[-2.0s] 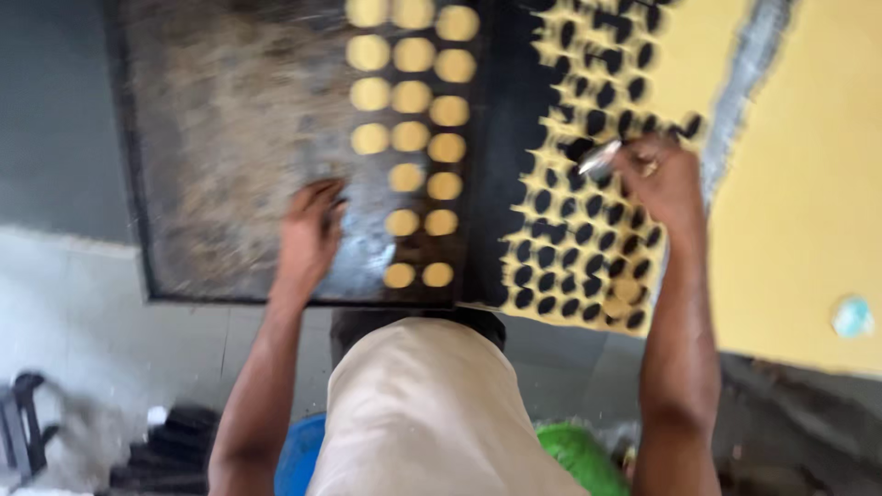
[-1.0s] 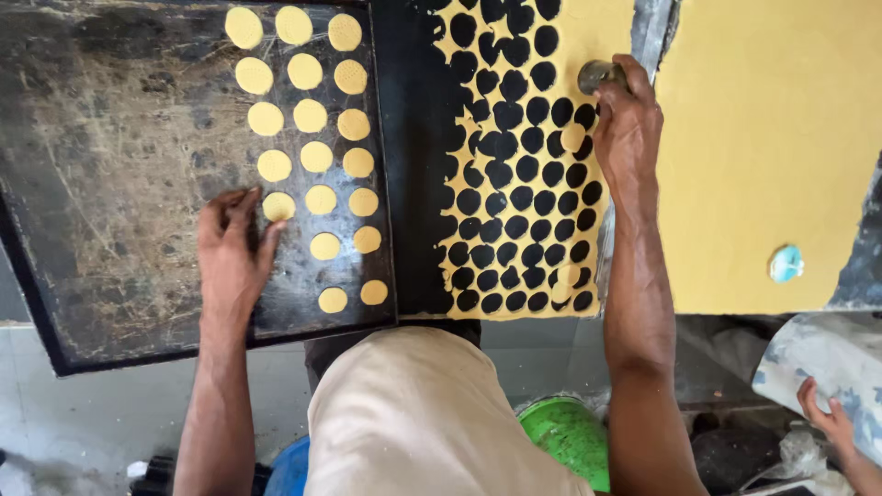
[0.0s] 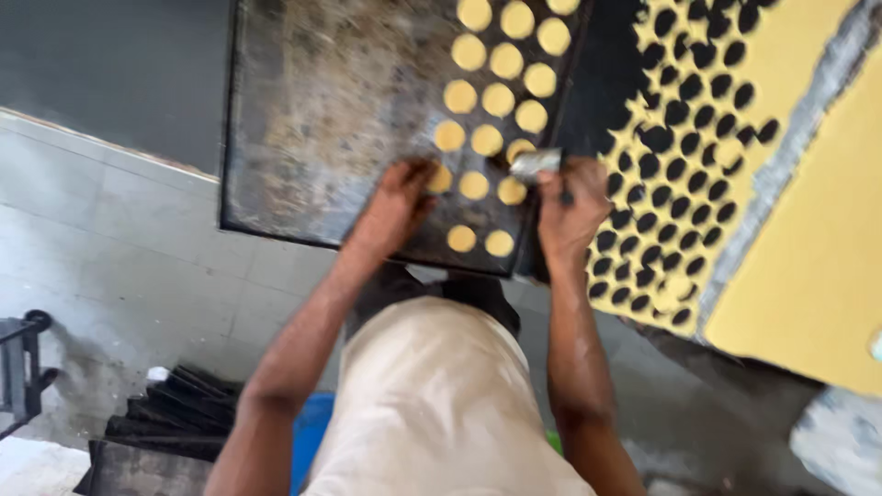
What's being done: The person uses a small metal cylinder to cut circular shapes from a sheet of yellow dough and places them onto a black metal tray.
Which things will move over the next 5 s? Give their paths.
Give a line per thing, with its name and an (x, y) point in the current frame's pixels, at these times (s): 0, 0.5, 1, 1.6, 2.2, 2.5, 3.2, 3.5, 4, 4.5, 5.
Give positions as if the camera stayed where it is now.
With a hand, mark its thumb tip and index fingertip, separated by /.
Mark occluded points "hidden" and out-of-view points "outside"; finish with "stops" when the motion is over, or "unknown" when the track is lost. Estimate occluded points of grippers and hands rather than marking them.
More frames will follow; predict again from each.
small metal cylinder cutter: (536, 165) (790, 132) (735, 129) (553, 185) (791, 88) (760, 110) outside (637, 98) (738, 86) (504, 48) (590, 113)
yellow dough disc: hidden hidden hidden (420, 225) (405, 242) stops
left hand: (430, 202)/(435, 167) (420, 200)/(418, 165) (408, 211)/(405, 185) (414, 246)/(426, 212) (451, 215)/(455, 186) (439, 194)/(446, 167) (426, 16)/outside (423, 6)/outside (395, 1)/outside (382, 37)/outside (397, 46)/outside
right hand: (531, 167)/(545, 165) (804, 147)/(786, 140) (744, 115)/(758, 121) (557, 182)/(572, 191) (782, 103)/(773, 106) (771, 108)/(771, 111) outside (641, 99)/(645, 102) (747, 72)/(739, 68) (488, 60)/(523, 46) (606, 122)/(611, 122)

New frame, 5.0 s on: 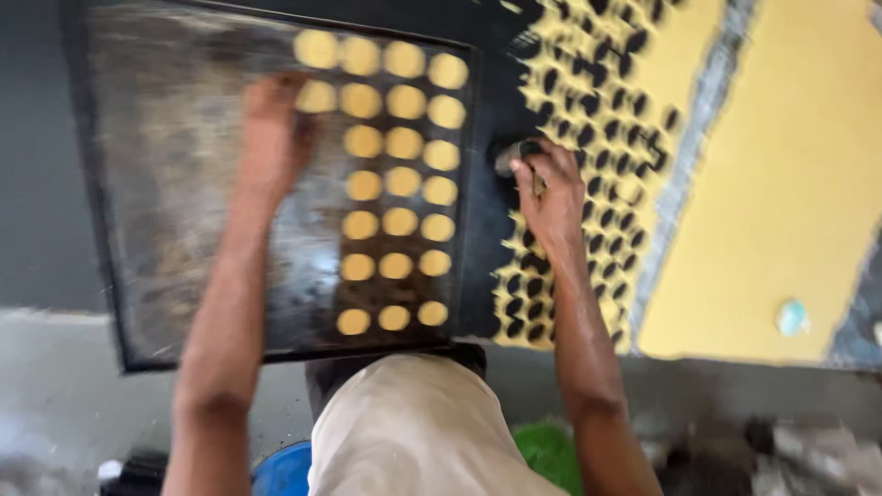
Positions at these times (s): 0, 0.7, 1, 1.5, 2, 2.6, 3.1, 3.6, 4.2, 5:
small metal cylinder cutter: (515, 158) (670, 91) (506, 131) (448, 154) (664, 68) (437, 160) (514, 163) (671, 51) (436, 200) (711, 104)
yellow dough disc: hidden hidden hidden (316, 146) (336, 128) stops
left hand: (315, 121)/(307, 76) (286, 150)/(276, 120) (292, 153)/(291, 121) (324, 163)/(310, 120) (317, 156)/(302, 127) (294, 189)/(303, 153) (335, 194)/(330, 158) (336, 187)/(312, 159) (317, 222)/(317, 197) (327, 237)/(314, 209)
right hand: (532, 166)/(537, 164) (683, 86)/(685, 86) (510, 135)/(531, 126) (465, 157)/(473, 155) (679, 74)/(662, 70) (442, 162)/(455, 149) (535, 163)/(534, 163) (686, 55)/(667, 56) (425, 220)/(449, 203) (725, 118)/(711, 116)

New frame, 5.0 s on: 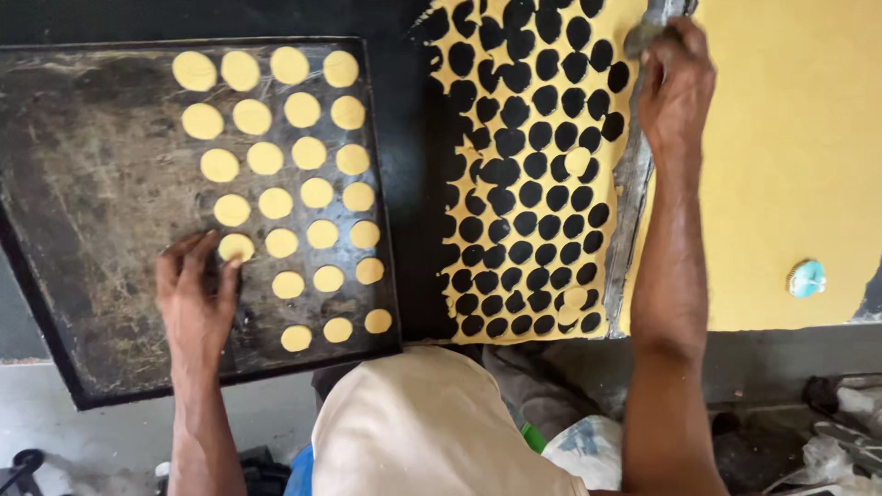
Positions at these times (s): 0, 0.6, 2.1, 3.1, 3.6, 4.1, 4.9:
small metal cylinder cutter: (642, 41) (568, 47) (592, 11) (392, 209) hidden hidden (266, 100)
yellow dough disc: (236, 248) (233, 268) stops
yellow dough disc: hidden hidden hidden (251, 323) (254, 325) (257, 363) (257, 363)
left hand: (237, 264)/(213, 238) (237, 288)/(226, 267) (236, 310)/(218, 291) (259, 341)/(243, 308) (244, 326)/(218, 295) (230, 312)/(211, 287) (172, 130)/(113, 90)
right hand: (661, 55)/(644, 55) (578, 39)/(587, 40) outside/(615, 1) (404, 219)/(411, 213) (631, 7)/(619, 12) unknown

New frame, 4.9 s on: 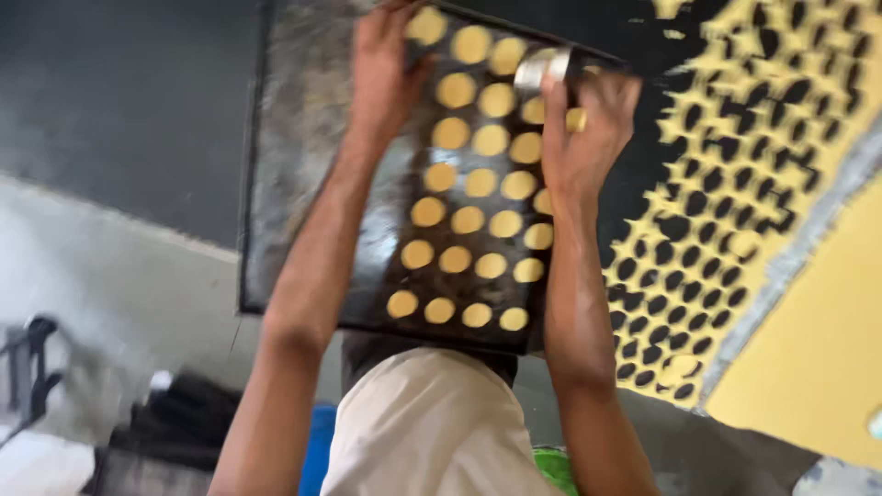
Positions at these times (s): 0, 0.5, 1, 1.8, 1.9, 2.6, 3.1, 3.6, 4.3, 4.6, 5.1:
small metal cylinder cutter: (544, 69) outside (865, 89) (526, 97) (614, 149) (634, 144) (647, 141) (465, 110) (635, 377) (676, 395) (638, 344)
yellow dough disc: (426, 25) (422, 30) (425, 5) stops
yellow dough disc: hidden hidden hidden (396, 68) (401, 67) (421, 47) stops
yellow dough disc: hidden hidden hidden hidden hidden hidden hidden (406, 121) (410, 85) stops
yellow dough disc: (744, 244) (744, 244) (744, 244) (744, 244) (744, 244) (744, 244) (744, 244) (744, 244) (744, 244) (736, 206) (509, 145)
left hand: (429, 66)/(416, 16) (411, 54)/(394, 8) (394, 87)/(389, 65) (404, 99)/(396, 51) (406, 90)/(405, 41) (378, 105)/(365, 73) (370, 126)/(367, 94) (391, 124)/(397, 85) (638, 230)/(659, 218) (709, 214)/(737, 211) (500, 153)/(516, 135)
right hand: (544, 93)/(555, 94) outside outside (528, 108)/(546, 111) (626, 149)/(639, 148) unknown

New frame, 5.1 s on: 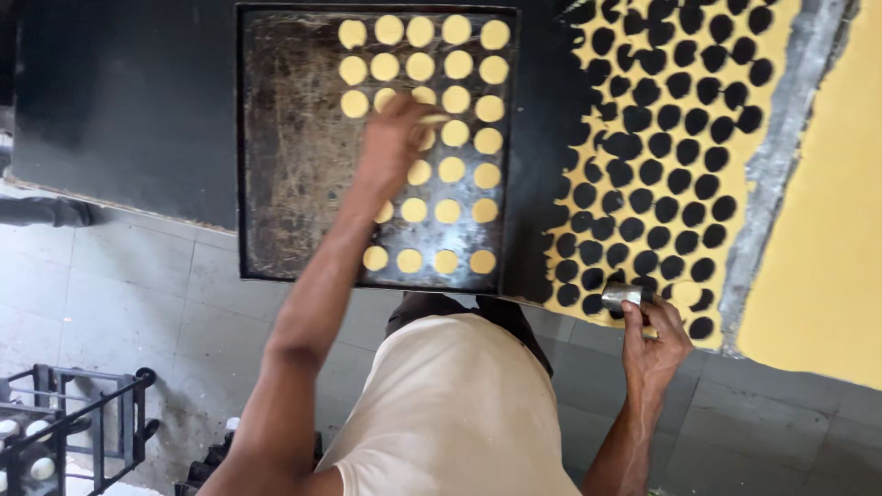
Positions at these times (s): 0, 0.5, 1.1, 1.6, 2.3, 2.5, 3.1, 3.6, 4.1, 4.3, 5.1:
small metal cylinder cutter: (622, 296) (562, 282) (644, 356) (654, 363) (560, 295) (588, 320) (656, 378) (644, 345) (597, 284) (591, 284) (591, 280)
yellow dough disc: (433, 120) (359, 127) (372, 122) stops
yellow dough disc: (686, 293) (686, 293) (686, 293) (670, 271) (339, 157) (347, 156) (371, 154) stops
yellow dough disc: (682, 310) (682, 310) (682, 310) (682, 310) (682, 310) (682, 310) (680, 303) (605, 277) (378, 176) (382, 169) (385, 178)
left hand: (434, 130)/(441, 111) (366, 143)/(359, 106) (621, 284)/(657, 287) (649, 271)/(663, 266) (345, 156)/(337, 138) (385, 159)/(383, 139) (664, 310)/(683, 284) (593, 281)/(599, 266) (379, 206)/(371, 178) (390, 191)/(385, 158) (382, 166)/(386, 156)
right hand: (626, 302)/(635, 298) (564, 287)/(576, 284) (642, 359)/(651, 356) (661, 367)/(669, 362) (567, 303)/(579, 296) (591, 325)/(601, 320) (657, 381)/(666, 378) (648, 347)/(658, 343) (602, 290)/(614, 284) (597, 290)/(609, 284) (595, 284)/(606, 280)

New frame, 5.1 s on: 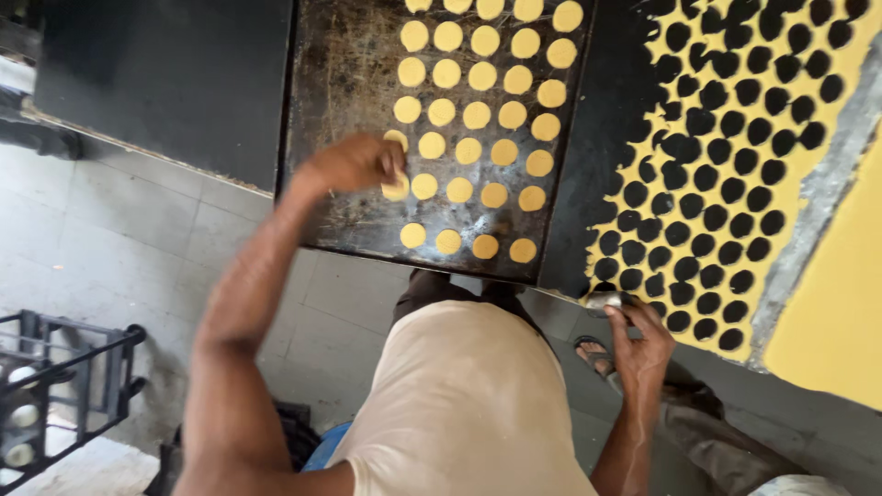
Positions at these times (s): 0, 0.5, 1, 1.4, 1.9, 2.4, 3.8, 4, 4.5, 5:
small metal cylinder cutter: (604, 300) (691, 343) (791, 378) (745, 350) (741, 330) (731, 334) (808, 61) outside outside outside
black metal tray: (427, 113) (427, 113) (390, 114) (366, 114) stops
perforated yellow dough sheet: (724, 158) (724, 158) (724, 158) (724, 158) (724, 158) (752, 206) (779, 54) (768, 25) outside outside
left hand: (392, 171)/(396, 160) (303, 123)/(248, 80) unknown
right hand: (608, 306)/(619, 302) (681, 356)/(677, 352) (772, 391)/(759, 384) (736, 367)/(740, 358) (729, 338)/(731, 324) (727, 343)/(726, 334) (822, 91)/(816, 84) outside outside outside

